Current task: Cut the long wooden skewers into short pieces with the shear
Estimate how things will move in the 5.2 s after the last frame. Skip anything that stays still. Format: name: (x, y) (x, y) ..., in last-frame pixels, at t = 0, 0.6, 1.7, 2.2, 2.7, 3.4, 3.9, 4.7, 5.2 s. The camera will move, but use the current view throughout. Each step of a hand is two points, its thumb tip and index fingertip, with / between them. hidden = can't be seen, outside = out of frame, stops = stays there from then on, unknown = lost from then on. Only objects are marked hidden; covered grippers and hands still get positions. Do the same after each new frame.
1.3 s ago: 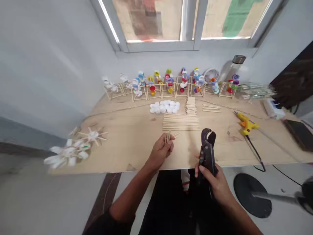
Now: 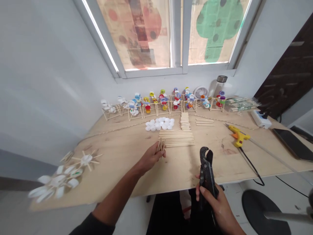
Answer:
black shear: (207, 175) (205, 174) (204, 174) (204, 175) (205, 176) (204, 152) (199, 150) (206, 150) (205, 151)
bunch of short wooden sticks: (161, 146) (165, 156) (158, 159) (164, 147) (169, 155) (180, 171) (181, 171) (180, 178) (182, 179)
long wooden skewer: hidden hidden hidden hidden (180, 146) (187, 175) (188, 178) (190, 174) (189, 175)
left hand: (165, 152)/(167, 151) (168, 158)/(171, 160) (163, 159)/(166, 162) (164, 152)/(166, 151) (166, 155)/(169, 149) (187, 177)/(184, 181) (189, 178)/(185, 181) (188, 172)/(190, 175) (189, 174)/(193, 178)
right hand: (200, 186)/(196, 180) (199, 187)/(195, 181) (198, 185)/(193, 179) (197, 187)/(193, 179) (199, 188)/(195, 180) (193, 161)/(194, 156) (189, 160)/(190, 156) (193, 159)/(195, 155) (192, 160)/(193, 156)

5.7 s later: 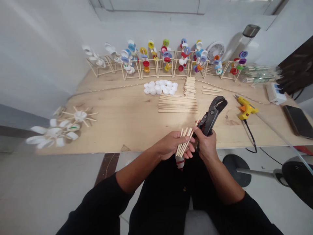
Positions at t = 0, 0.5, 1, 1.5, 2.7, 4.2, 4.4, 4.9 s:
black shear: (210, 119) (210, 119) (210, 121) (220, 125) (225, 132) (225, 132) (227, 132) (227, 134)
bunch of short wooden sticks: (183, 142) (183, 141) (183, 142) (184, 140) hidden hidden (213, 90) (213, 90)
long wooden skewer: (190, 138) (189, 137) (189, 140) (197, 139) (214, 132) (214, 132) (214, 134) (209, 139)
left hand: (192, 139)/(194, 142) (193, 137)/(194, 141) (194, 138)/(193, 142) (197, 138)/(194, 144) (216, 96)/(216, 95) (214, 92)/(217, 93) (212, 92)/(216, 91) (208, 131)/(206, 136)
right hand: (195, 126)/(196, 123) (195, 128)/(196, 123) (193, 130)/(195, 124) (205, 130)/(206, 126) (215, 133)/(209, 133) (214, 134)/(210, 134) (215, 134)/(211, 133) (213, 136)/(212, 133)

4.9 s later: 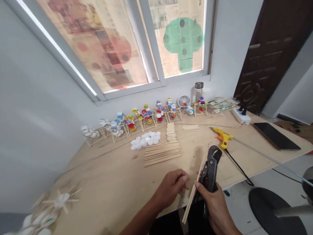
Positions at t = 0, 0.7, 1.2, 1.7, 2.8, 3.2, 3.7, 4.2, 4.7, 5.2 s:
black shear: (210, 173) (195, 178) (184, 182) (187, 191) (185, 200) (185, 208) (181, 217) (182, 215) (183, 216) (184, 212)
long wooden skewer: (195, 186) (178, 197) (170, 199) (139, 178) (151, 181) (156, 186) (161, 206) (160, 210) (160, 210) (165, 203)
short wooden stick: (186, 213) (174, 234) outside (146, 202) (148, 218) (148, 225) (147, 228) (145, 230) (144, 227) hidden
left hand: (188, 177)/(190, 183) (174, 204)/(179, 207) (167, 216)/(171, 225) (146, 192)/(151, 189) (153, 194)/(157, 193) (154, 208)/(158, 218) (155, 218)/(156, 231) (155, 221)/(154, 229) (159, 223)/(156, 224) (159, 211)/(162, 219)
right hand: (196, 181)/(198, 175) (176, 195)/(183, 184) (168, 202)/(172, 190) (177, 212)/(178, 206) (178, 224)/(178, 220) (184, 234)/(180, 220) outside outside/(177, 225) outside/(180, 228) (183, 233)/(182, 227)

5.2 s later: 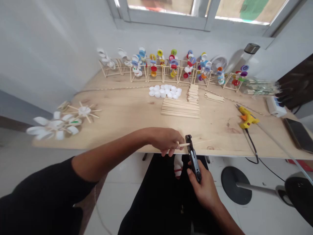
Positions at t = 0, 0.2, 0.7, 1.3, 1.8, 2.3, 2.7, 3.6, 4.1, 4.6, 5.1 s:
black shear: (193, 158) (193, 157) (190, 157) (189, 158) (186, 159) (186, 160) (185, 159) (188, 161) (188, 162) stops
long wooden skewer: (185, 145) (188, 145) (192, 145) (194, 142) (193, 144) (192, 148) (190, 151) (191, 149) (192, 152) stops
short wooden stick: hidden hidden hidden (183, 150) (183, 149) (183, 150) (182, 153) (183, 151) (181, 157) (181, 159) (178, 155)
left hand: (178, 149)/(179, 154) (177, 148)/(181, 149) (179, 151)/(182, 147) (178, 147)/(182, 145) (179, 147)/(181, 146) (179, 148)/(180, 147) (178, 151)/(181, 146) (179, 148)/(184, 146) (180, 151)/(184, 147) (181, 153)/(185, 150) (180, 152)/(184, 151)
right hand: (189, 170)/(188, 166) (189, 169)/(187, 166) (187, 170)/(186, 167) (184, 169)/(183, 169) (183, 168)/(181, 168) (182, 167)/(181, 167) (184, 170)/(184, 171) (181, 178)/(181, 175) (185, 177)/(184, 174) (187, 178)/(186, 173) (185, 176)/(184, 171)

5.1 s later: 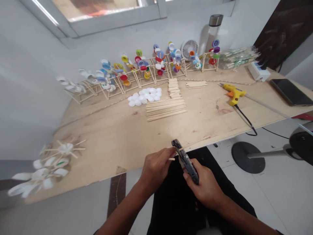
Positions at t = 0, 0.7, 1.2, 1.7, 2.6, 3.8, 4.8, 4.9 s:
black shear: (185, 161) (183, 159) (185, 158) (185, 159) (184, 158) (194, 151) stops
long wooden skewer: (185, 149) (183, 146) (181, 143) (182, 146) (182, 145) (190, 140) (192, 139) (192, 138)
left hand: (172, 155)/(177, 152) (171, 153)/(174, 147) (170, 149)/(173, 147) (171, 151)/(174, 149) (169, 153)/(174, 146) (182, 145)/(185, 145) (180, 144)/(184, 138) (180, 145)/(184, 139)
right hand: (188, 175)/(185, 170) (183, 171)/(183, 171) (185, 169)/(184, 170) (184, 168)/(182, 167) (187, 172)/(186, 170) (197, 165)/(199, 167) (195, 161)/(195, 163) (194, 160)/(194, 162)

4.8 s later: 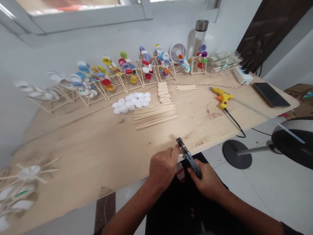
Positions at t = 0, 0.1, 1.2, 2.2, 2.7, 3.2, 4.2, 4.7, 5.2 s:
black shear: (189, 157) (189, 157) (181, 160) (158, 146) (157, 143) (157, 143) (160, 147) (159, 147) (156, 150)
long wooden skewer: (186, 147) (186, 146) (177, 150) (155, 130) (152, 127) (150, 127) (154, 119) (147, 121) (138, 124)
left hand: (174, 154)/(177, 147) (174, 155)/(177, 147) (167, 159)/(172, 155) (140, 149)/(144, 141) (139, 148)/(143, 141) (135, 143)/(140, 140) (155, 121)/(151, 128) (157, 118)/(154, 125) (139, 107)/(139, 119)
right hand: (190, 169)/(190, 172) (189, 169)/(189, 171) (187, 174)/(188, 176) (165, 159)/(169, 161) (162, 156)/(167, 159) (164, 157)/(170, 161) (163, 155)/(170, 156) (164, 153)/(170, 153) (166, 161)/(171, 158)

